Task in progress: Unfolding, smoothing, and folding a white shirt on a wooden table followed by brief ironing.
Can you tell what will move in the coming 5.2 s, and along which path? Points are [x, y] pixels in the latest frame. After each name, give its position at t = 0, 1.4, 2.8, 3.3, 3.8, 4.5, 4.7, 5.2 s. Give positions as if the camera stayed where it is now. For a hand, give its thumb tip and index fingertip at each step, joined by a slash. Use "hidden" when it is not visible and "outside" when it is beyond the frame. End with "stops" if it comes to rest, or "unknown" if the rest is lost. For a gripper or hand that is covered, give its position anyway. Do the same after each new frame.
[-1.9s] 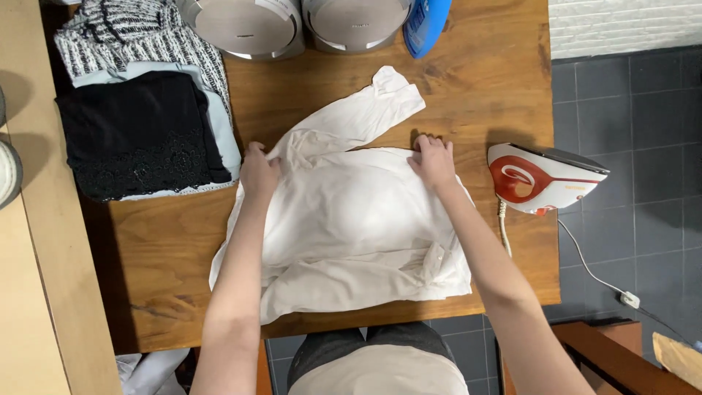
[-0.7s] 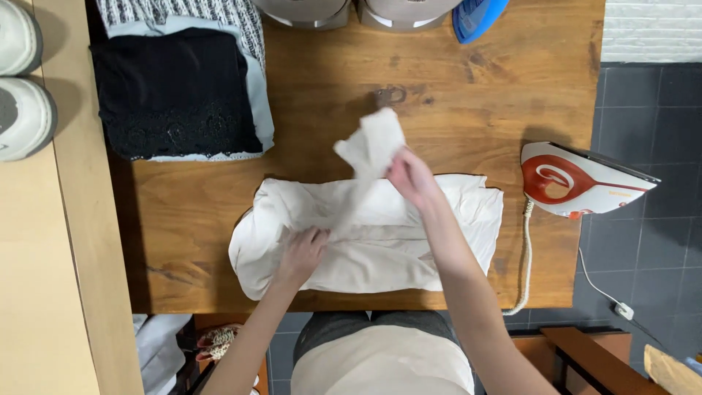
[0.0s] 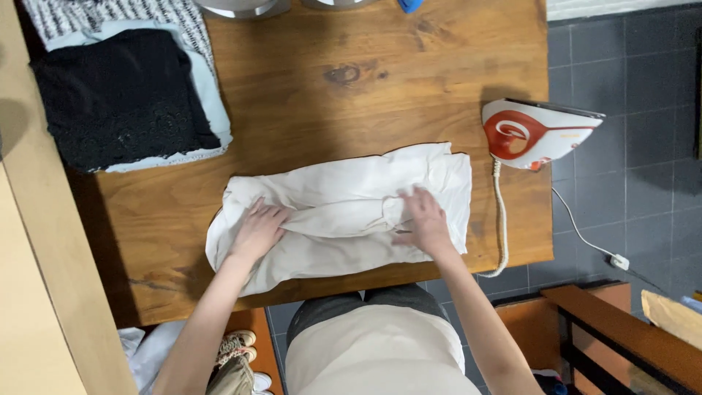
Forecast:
white long-sleeved shirt: [342, 217] [353, 212] [302, 226] [297, 232] [357, 206] [352, 221] [321, 229] [57, 83]
left hand: [285, 230]/[287, 219] [443, 177]/[459, 169] [252, 274]/[226, 286] [291, 287]/[280, 279] [368, 224]/[356, 208] [318, 204]/[311, 208] [271, 223]/[268, 220] outside
right hand: [392, 242]/[398, 193] [431, 224]/[471, 217] [257, 199]/[246, 170] [256, 181]/[247, 173] [399, 173]/[394, 168] [365, 241]/[375, 241] [356, 226]/[365, 214] [174, 81]/[185, 54]

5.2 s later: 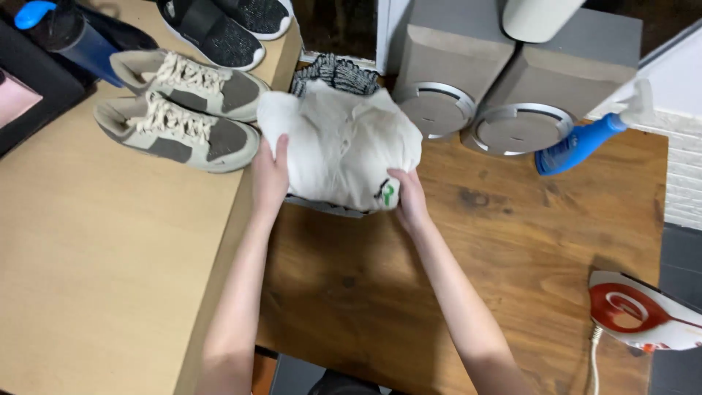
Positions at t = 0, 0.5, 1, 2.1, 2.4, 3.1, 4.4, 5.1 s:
white long-sleeved shirt: [340, 147] [343, 154] [461, 283] [482, 290] [482, 285] [482, 285] [482, 285] [492, 289]
red and white iron: [642, 314] [642, 314] [642, 314] [502, 356] [451, 332] [448, 327] outside [508, 368]
left hand: [282, 134]/[273, 132] [292, 155]/[287, 159] [418, 314]/[410, 302] [412, 273]/[410, 271] [401, 264]/[399, 263] [417, 257]/[416, 259] [428, 330]/[445, 326] [464, 311]/[459, 303]
right hand: [390, 167]/[399, 152] [385, 166]/[394, 159] [508, 277]/[517, 266] [493, 365]/[509, 342] [434, 341]/[450, 342] [432, 331]/[445, 337] outside [503, 371]/[513, 379]

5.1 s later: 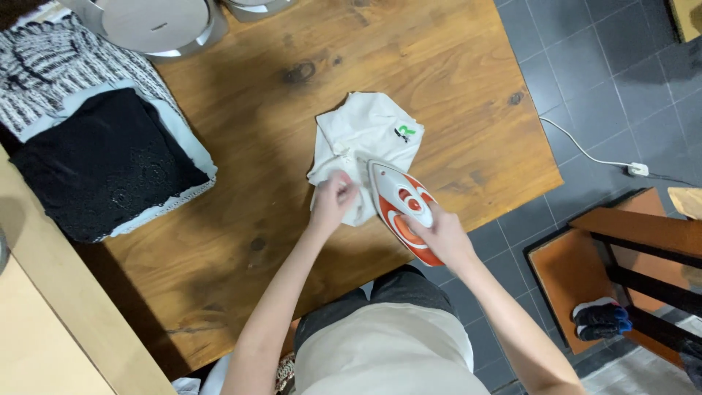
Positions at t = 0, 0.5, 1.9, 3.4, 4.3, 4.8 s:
white long-sleeved shirt: [362, 151] [365, 145] [365, 144] [386, 128] [366, 159] [351, 165]
red and white iron: [406, 211] [452, 206] [337, 184] [546, 118] [510, 62] [502, 93]
left hand: [358, 188]/[350, 184] [353, 179]/[348, 171] [317, 216]/[309, 204] [379, 191]/[383, 177] [343, 197]/[327, 203] [321, 192]/[305, 201]
right hand: [398, 220]/[417, 215] [441, 211]/[458, 218] [314, 186]/[335, 186] [538, 134]/[555, 135] [496, 83]/[517, 75] [483, 131]/[516, 125]

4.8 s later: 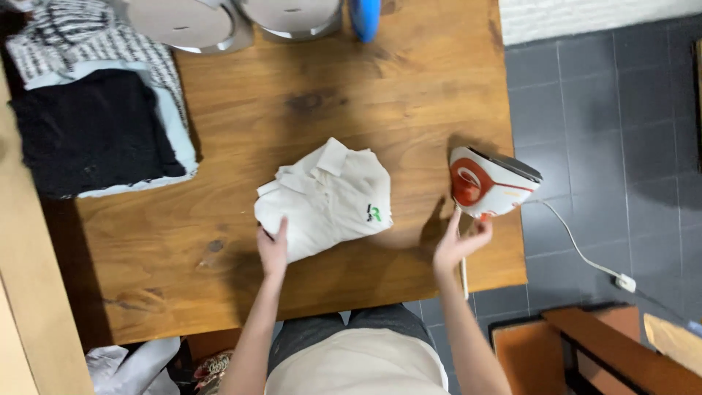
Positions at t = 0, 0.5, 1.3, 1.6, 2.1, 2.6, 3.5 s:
white long-sleeved shirt: [326, 201] [296, 211] [102, 121] [59, 126] [84, 120] [84, 120] hidden
left hand: [287, 218]/[272, 220] [245, 212]/[243, 209] [38, 133]/[22, 133] [62, 139]/[21, 109] [80, 138]/[41, 108] [124, 152]/[95, 122] [345, 353]/[360, 338]
right hand: [456, 211]/[487, 217] [314, 210]/[333, 201] [135, 131]/[153, 98] [86, 138]/[69, 98] [94, 153]/[80, 120] [259, 260]/[261, 255] outside

